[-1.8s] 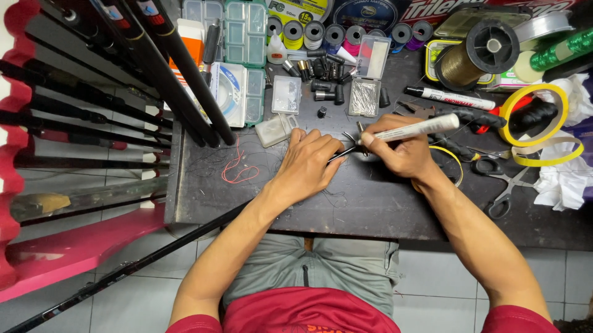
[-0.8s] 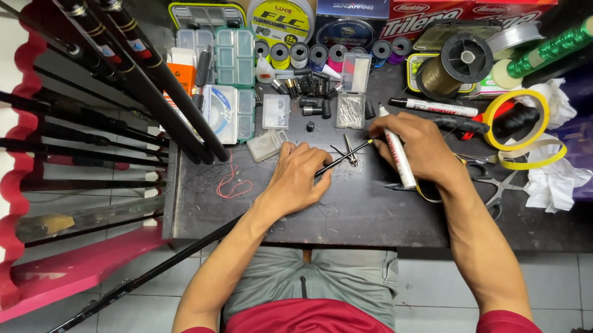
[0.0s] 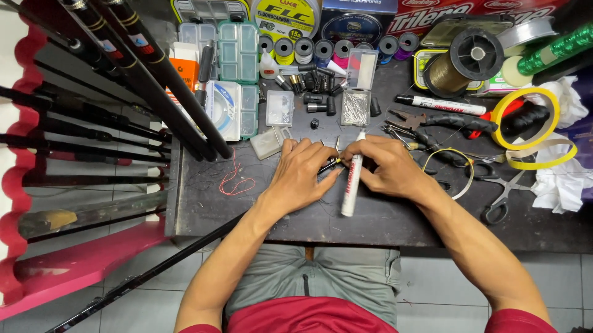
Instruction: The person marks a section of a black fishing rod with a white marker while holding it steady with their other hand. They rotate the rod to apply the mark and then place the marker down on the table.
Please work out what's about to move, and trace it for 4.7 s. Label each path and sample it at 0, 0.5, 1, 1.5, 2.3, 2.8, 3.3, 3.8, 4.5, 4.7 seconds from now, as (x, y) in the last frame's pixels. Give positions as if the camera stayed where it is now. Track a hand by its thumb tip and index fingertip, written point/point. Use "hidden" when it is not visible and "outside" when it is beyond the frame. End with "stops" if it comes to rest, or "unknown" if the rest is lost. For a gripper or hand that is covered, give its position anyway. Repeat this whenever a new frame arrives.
white marker: (353, 176) (390, 146) (420, 130) (403, 145) (403, 142) (427, 129) (418, 136) (392, 152) (418, 131) (422, 129)
left hand: (337, 173)/(338, 158) (334, 172)/(335, 155) (338, 169)/(330, 157) (337, 167)/(330, 160) (337, 172)/(331, 162) (334, 165)/(326, 163) (340, 171)/(331, 160) (338, 174)/(332, 158) (334, 165)/(328, 159) (334, 164)/(328, 161)
right hand: (343, 165)/(344, 158) (375, 133)/(385, 128) (412, 115)/(422, 115) (387, 131)/(400, 129) (393, 128)/(402, 124) (425, 112)/(435, 109) (410, 117)/(421, 117) (379, 136)/(390, 136) (416, 118)/(421, 116) (421, 116)/(426, 113)

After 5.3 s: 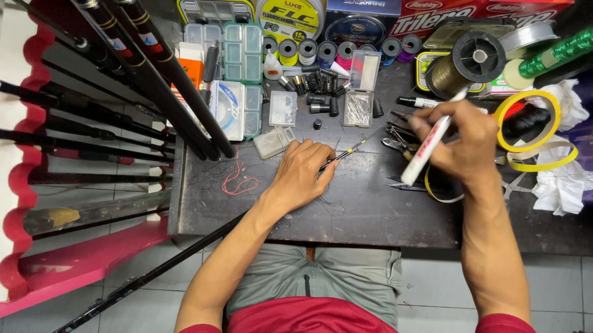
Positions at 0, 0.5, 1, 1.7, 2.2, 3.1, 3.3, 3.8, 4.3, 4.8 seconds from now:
white marker: (429, 142) (367, 181) (385, 181) (432, 146) (409, 140) (415, 132) (412, 130) (408, 131) stops
small silver metal tube: (336, 145) (344, 156) (367, 149) (378, 147) hidden hidden hidden hidden hidden hidden
left hand: (335, 162)/(330, 161) (334, 161)/(332, 159) (333, 162)/(332, 158) (337, 165)/(337, 164) (339, 167)/(337, 166) (341, 160)/(339, 161) stops
right hand: (414, 120)/(432, 117) (355, 160)/(364, 165) (378, 162)/(383, 163) (414, 120)/(386, 112) (379, 123)/(360, 121) (366, 142)/(366, 140) (364, 141)/(366, 142) (361, 140)/(364, 141) (361, 140)/(365, 145) (363, 141)/(367, 147)

